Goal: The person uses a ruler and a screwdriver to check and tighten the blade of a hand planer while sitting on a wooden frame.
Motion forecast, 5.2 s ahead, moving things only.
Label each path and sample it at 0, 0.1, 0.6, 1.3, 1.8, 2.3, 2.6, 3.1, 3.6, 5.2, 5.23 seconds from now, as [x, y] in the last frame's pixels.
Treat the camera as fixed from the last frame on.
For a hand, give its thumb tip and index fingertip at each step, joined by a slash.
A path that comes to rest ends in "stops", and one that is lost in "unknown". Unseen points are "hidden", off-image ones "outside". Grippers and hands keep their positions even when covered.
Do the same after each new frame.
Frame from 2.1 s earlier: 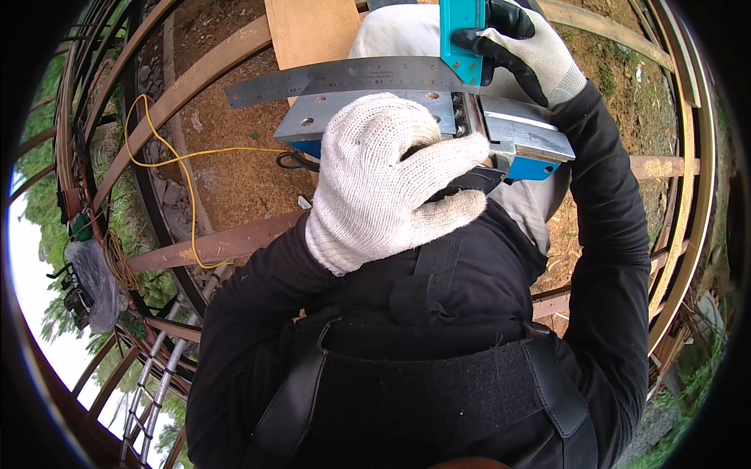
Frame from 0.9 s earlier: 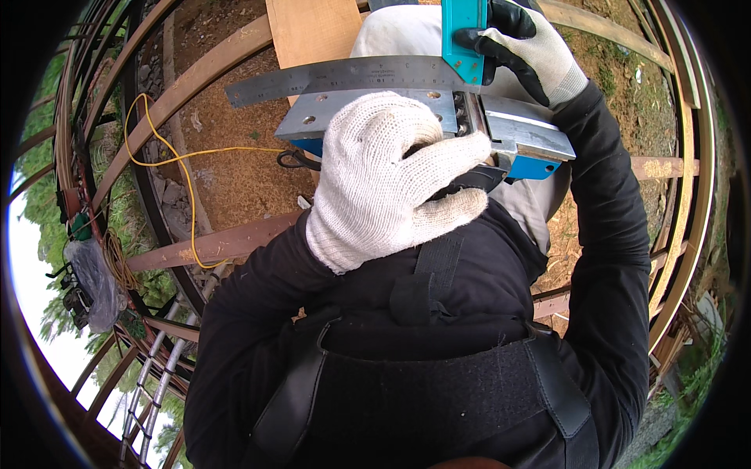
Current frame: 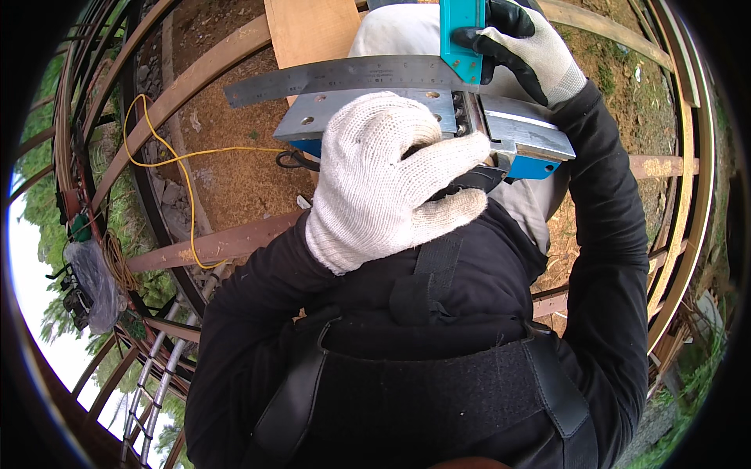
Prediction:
steel try square with teal handle: [405, 70] [405, 70] [405, 71] [408, 64] [407, 65] [408, 66] [405, 65] [408, 68] [409, 67] [401, 94] [401, 94]
blue and silver electric hand planer: [437, 130] [437, 130] [436, 133] [439, 145] [437, 144] [439, 146] [436, 144] [436, 134] [440, 130] [420, 157] [420, 157]
left hand: [462, 206]/[473, 147] [461, 204]/[473, 146] [461, 202]/[470, 146] [446, 180]/[467, 135] [446, 183]/[466, 136] [450, 188]/[466, 138] [449, 187]/[463, 135] [464, 192]/[476, 142] [457, 194]/[472, 139] [322, 75]/[326, 63] [323, 76]/[326, 65]
right hand: [464, 39]/[450, 10] [464, 39]/[452, 9] [462, 41]/[454, 27] [460, 35]/[454, 33] [459, 37]/[452, 31] [461, 38]/[453, 32] [460, 38]/[451, 29] [487, 31]/[468, 6] [479, 32]/[467, 8] [475, 57]/[466, 34] [475, 57]/[467, 34]

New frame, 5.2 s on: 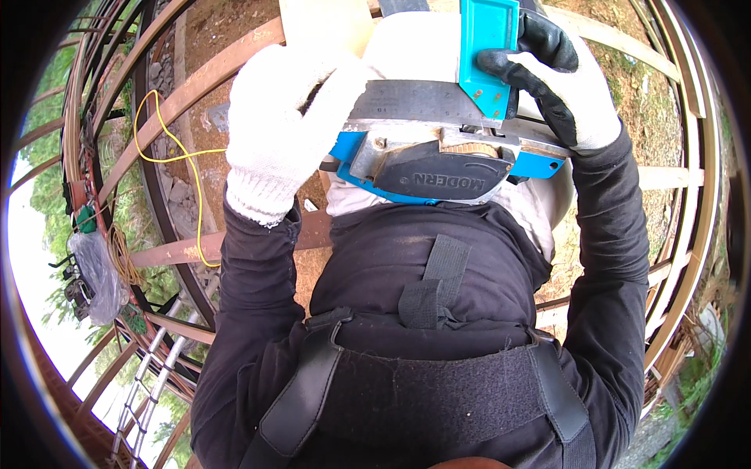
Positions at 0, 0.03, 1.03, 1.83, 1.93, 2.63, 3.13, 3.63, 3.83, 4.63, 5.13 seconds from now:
left hand: [336, 77]/[340, 66] [337, 78]/[341, 67] [343, 80]/[343, 70] [340, 81]/[337, 71] [341, 81]/[338, 71] [356, 94]/[351, 77] [357, 94]/[349, 78] [358, 96]/[351, 81] [356, 97]/[350, 80] [354, 98]/[346, 78] [354, 102]/[350, 84]
right hand: [484, 64]/[476, 41] [485, 63]/[477, 41] [485, 62]/[478, 30] [483, 54]/[479, 3] [482, 61]/[475, 17] [493, 65]/[488, 28] [493, 70]/[485, 28] [493, 74]/[484, 33] [490, 75]/[481, 32] [492, 67]/[485, 29] [489, 79]/[479, 46]

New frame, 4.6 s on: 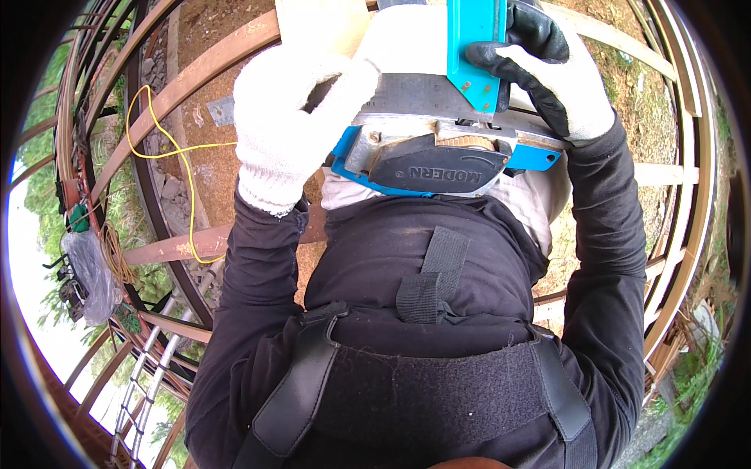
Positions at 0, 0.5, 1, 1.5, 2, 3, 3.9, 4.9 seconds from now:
steel try square with teal handle: [405, 91] [405, 96] [412, 95] [414, 91] [412, 92] [405, 94] [418, 59] [417, 61]
left hand: [352, 88]/[345, 68] [353, 92]/[349, 74] [345, 85]/[343, 65] [283, 101]/[292, 83] [295, 106]/[309, 86] [324, 109]/[326, 77] [340, 60]/[346, 44] [350, 59]/[354, 40]
right hand: [494, 60]/[487, 22] [491, 71]/[481, 38] [502, 62]/[491, 10] [502, 56]/[486, 7] [499, 59]/[483, 18] [490, 52]/[477, 18] [475, 28]/[462, 12] [477, 31]/[463, 9]

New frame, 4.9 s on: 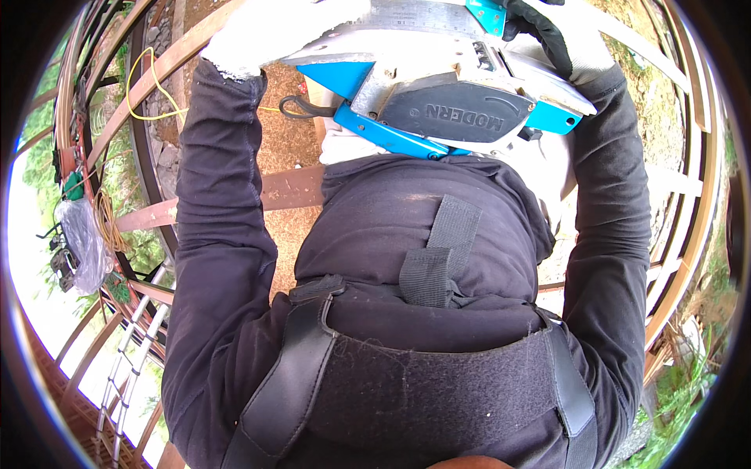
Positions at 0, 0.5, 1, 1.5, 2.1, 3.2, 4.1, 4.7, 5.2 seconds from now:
left hand: [365, 6]/outside [364, 6]/outside [359, 9]/outside [345, 4]/[350, 1] [346, 8]/outside [344, 8]/[344, 8] [347, 7]/[352, 0] [346, 9]/[348, 4] [347, 9]/[347, 4]

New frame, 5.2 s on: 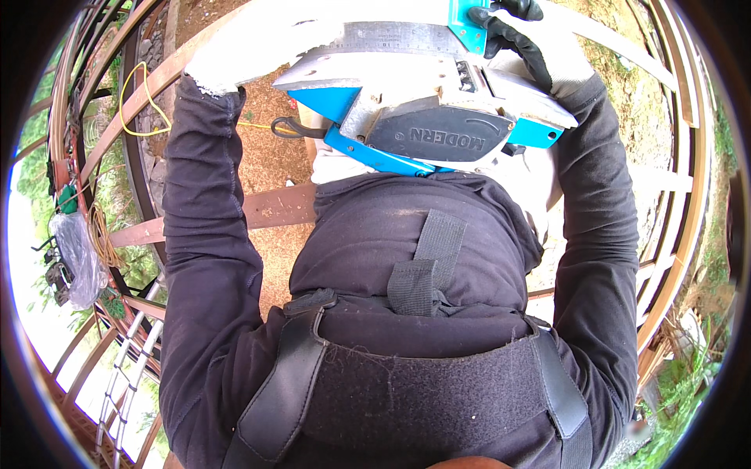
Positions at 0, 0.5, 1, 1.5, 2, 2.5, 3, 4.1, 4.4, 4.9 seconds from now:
steel try square with teal handle: [415, 36] [417, 33] [425, 29] [401, 36] [438, 15] [444, 45] [419, 48] stops
left hand: [334, 31]/[334, 26] [336, 28]/[337, 20] [331, 24]/[345, 12] [312, 37]/[318, 31] [313, 13]/[324, 1] [319, 28]/[332, 14] [307, 40]/[311, 27] [311, 45]/[313, 47] stops
right hand: [475, 18]/[466, 9] [481, 12]/[470, 4] [488, 21]/[479, 5] [442, 18]/[432, 14] [503, 0]/outside [546, 32]/outside [532, 19]/outside [509, 25]/outside [520, 24]/outside [512, 25]/outside

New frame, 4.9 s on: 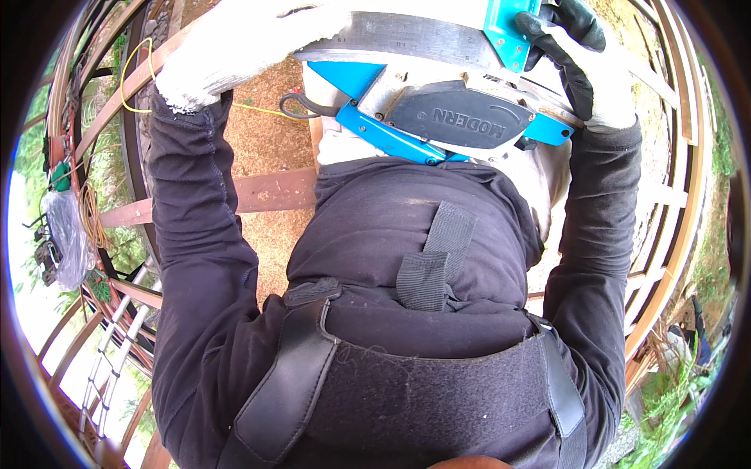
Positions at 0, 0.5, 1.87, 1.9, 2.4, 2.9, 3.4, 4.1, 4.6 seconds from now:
left hand: [339, 19]/[338, 19] [365, 8]/outside [397, 39]/[399, 9] [398, 40]/[400, 10] [394, 38]/[392, 17] stops

